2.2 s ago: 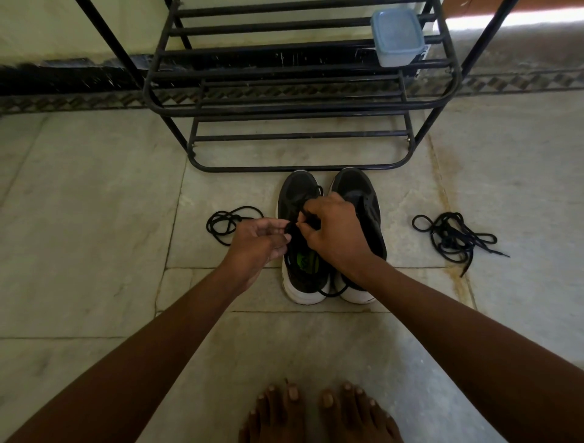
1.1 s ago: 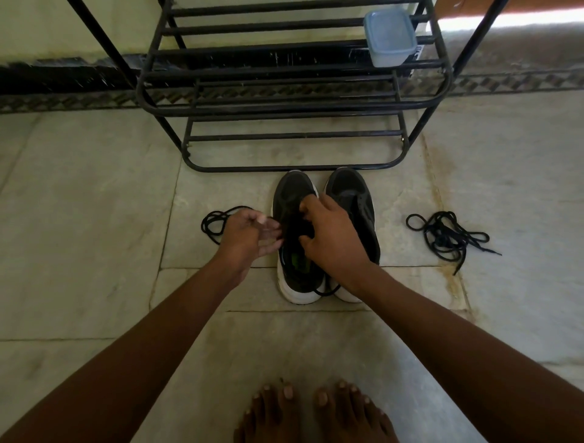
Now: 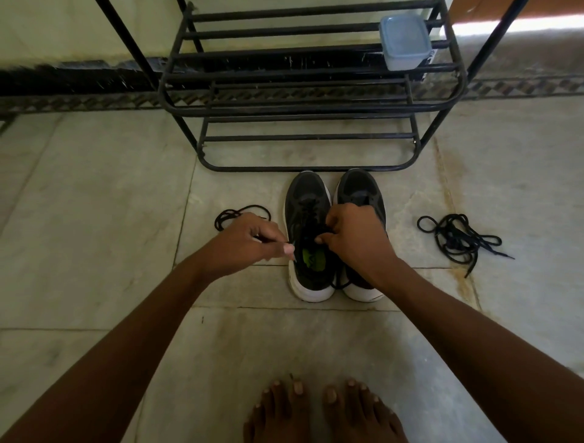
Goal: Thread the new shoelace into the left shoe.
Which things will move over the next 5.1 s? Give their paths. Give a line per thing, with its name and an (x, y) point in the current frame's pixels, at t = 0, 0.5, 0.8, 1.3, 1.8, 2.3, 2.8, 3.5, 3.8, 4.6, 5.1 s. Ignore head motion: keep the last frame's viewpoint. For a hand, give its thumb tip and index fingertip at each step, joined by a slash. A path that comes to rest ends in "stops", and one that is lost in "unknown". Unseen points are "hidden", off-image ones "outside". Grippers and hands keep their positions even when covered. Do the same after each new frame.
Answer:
black shoelace: (307, 228) (308, 225) (310, 223) (309, 216) (320, 202) (314, 186) stops
left hand: (292, 249)/(295, 253) (290, 276)/(278, 284) (282, 255)/(287, 249) (278, 214)/(287, 193) (287, 153)/(301, 149) (289, 114)/(295, 109) (298, 103)/(298, 93) (300, 99)/(299, 94) (299, 102)/(300, 93) (302, 104)/(302, 95) (300, 108)/(301, 100)
right hand: (319, 234)/(331, 232) (332, 227)/(336, 236) (344, 210)/(339, 216) (369, 192)/(336, 186) (346, 143)/(341, 166) (339, 106)/(326, 115) (333, 96)/(332, 85) (328, 94)/(331, 80) (327, 94)/(330, 84) (328, 97)/(329, 86) (329, 99)/(329, 86)

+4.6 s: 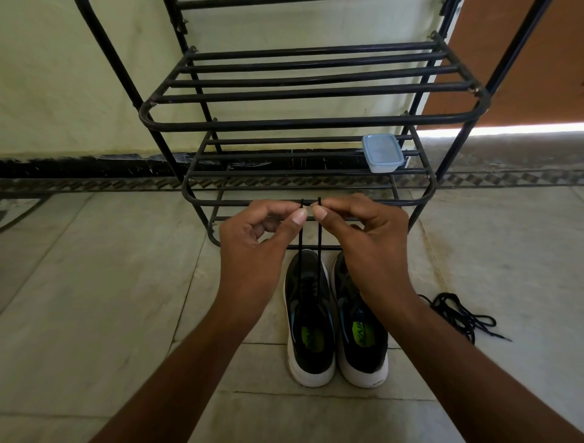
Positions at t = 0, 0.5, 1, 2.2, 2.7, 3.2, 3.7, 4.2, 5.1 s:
black shoelace: (309, 274) (309, 274) (310, 274) (307, 298) (311, 302) (294, 311) (285, 298) (289, 305) (331, 292)
left hand: (300, 213)/(300, 207) (299, 216)/(299, 209) (300, 216)/(300, 209) (289, 320)/(292, 302) (292, 299)/(295, 304) (283, 291)/(294, 294) (262, 283)/(268, 286) (272, 275)/(280, 281) (325, 300)/(328, 299)
right hand: (320, 208)/(321, 200) (320, 210)/(321, 201) (320, 212)/(320, 204) (325, 308)/(316, 293) (325, 310)/(328, 316) (309, 316)/(310, 320) (279, 321)/(292, 305) (312, 308)/(315, 316) (344, 290)/(338, 276)

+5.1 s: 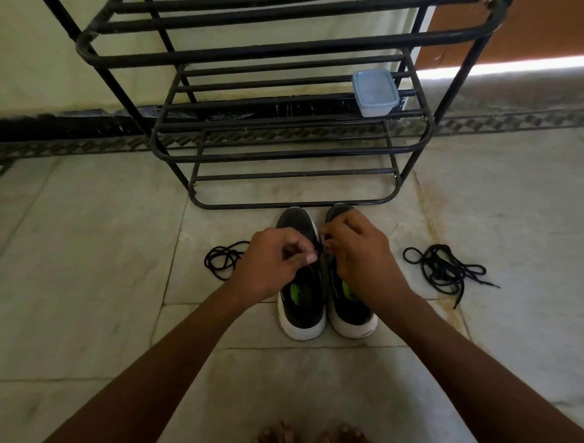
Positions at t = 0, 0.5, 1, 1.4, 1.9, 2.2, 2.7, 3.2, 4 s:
black shoelace: (318, 248) (307, 248) (296, 256) stops
left hand: (312, 257)/(315, 256) (300, 254)/(295, 250) (262, 251)/(259, 254) (243, 265)/(249, 266) (239, 268)/(243, 269) (238, 266)/(242, 267) (236, 268)/(241, 269) (267, 266)/(271, 251) (271, 258)/(277, 261)
right hand: (332, 246)/(326, 232) (325, 261)/(317, 246) (331, 264)/(325, 257) (356, 261)/(352, 264) (360, 258)/(358, 264) (361, 255)/(359, 262) (364, 253)/(360, 258) (323, 258)/(320, 256) (332, 260)/(328, 268)

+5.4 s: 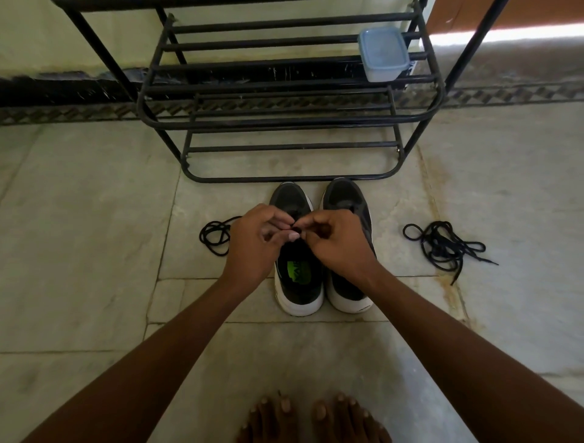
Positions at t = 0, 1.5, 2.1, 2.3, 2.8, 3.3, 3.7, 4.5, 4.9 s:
left hand: (294, 233)/(290, 219) (291, 203)/(288, 209) (301, 223)/(302, 229) (300, 240)/(297, 235) (292, 234)/(283, 232) (283, 227)/(291, 218) (283, 231)/(287, 222) (259, 238)/(265, 233) (261, 237)/(265, 230)
right hand: (304, 231)/(294, 227) (297, 248)/(289, 248) (310, 224)/(306, 225) (309, 232)/(303, 216) (300, 225)/(294, 223) (296, 223)/(293, 216) (294, 223)/(291, 217) (329, 229)/(322, 231) (320, 222)/(316, 219)

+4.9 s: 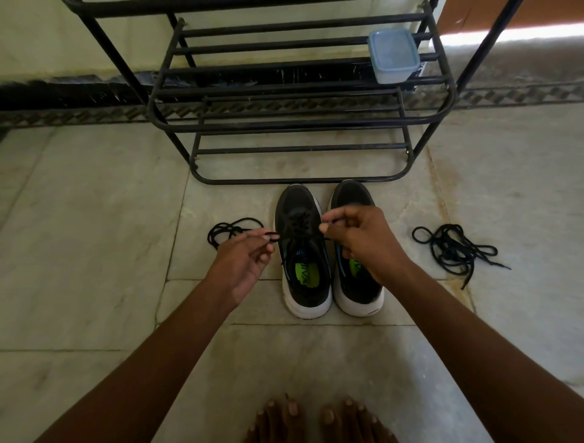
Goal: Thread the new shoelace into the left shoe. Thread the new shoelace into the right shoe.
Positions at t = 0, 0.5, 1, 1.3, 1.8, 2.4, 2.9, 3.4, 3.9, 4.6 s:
black shoelace: (231, 230) (231, 230) (231, 230) (231, 230) (231, 230) (231, 230) (230, 226) (165, 251) hidden hidden
left hand: (268, 240)/(273, 233) (264, 237)/(267, 233) (257, 244)/(258, 240) (253, 246)/(254, 242) (252, 247)/(251, 242) (250, 245)/(251, 241) (241, 237)/(250, 224) (225, 231)/(233, 230) (196, 216)/(199, 210) (173, 240)/(171, 226)
right hand: (328, 224)/(324, 222) (344, 227)/(337, 232) (349, 228)/(340, 230) (355, 228)/(345, 233) (354, 232)/(345, 236) (315, 233)/(323, 223) (274, 232)/(267, 227) (263, 232)/(256, 221) (231, 247)/(233, 251) (219, 265)/(227, 276)

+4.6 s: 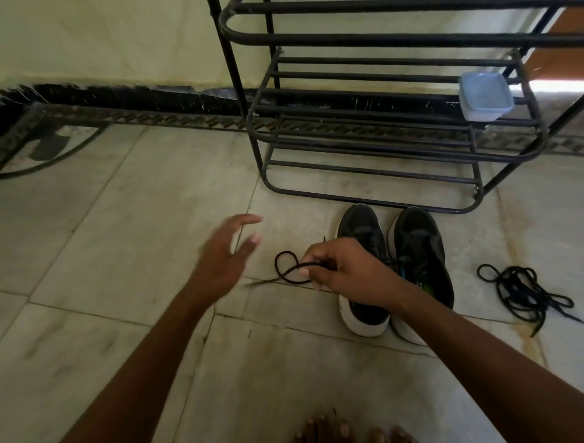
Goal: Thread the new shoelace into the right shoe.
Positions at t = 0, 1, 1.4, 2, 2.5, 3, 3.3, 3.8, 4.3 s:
black shoelace: (294, 269) (288, 261) (291, 242) (292, 258) (298, 252) (327, 248) (330, 252) stops
left hand: (260, 236)/(259, 224) (298, 288)/(310, 246) (304, 262)/(306, 224) (268, 258)/(271, 242) (278, 284)/(277, 289) (318, 256)/(314, 243) (320, 255)/(319, 250) (312, 254)/(318, 250) (320, 266)/(317, 257)
right hand: (302, 266)/(307, 278) (310, 245)/(314, 245) (331, 236)/(333, 239) (337, 229)/(326, 237) (332, 242)/(323, 239) (345, 246)/(337, 244) (343, 253)/(337, 252) (327, 259)/(318, 265) (331, 255)/(330, 274)

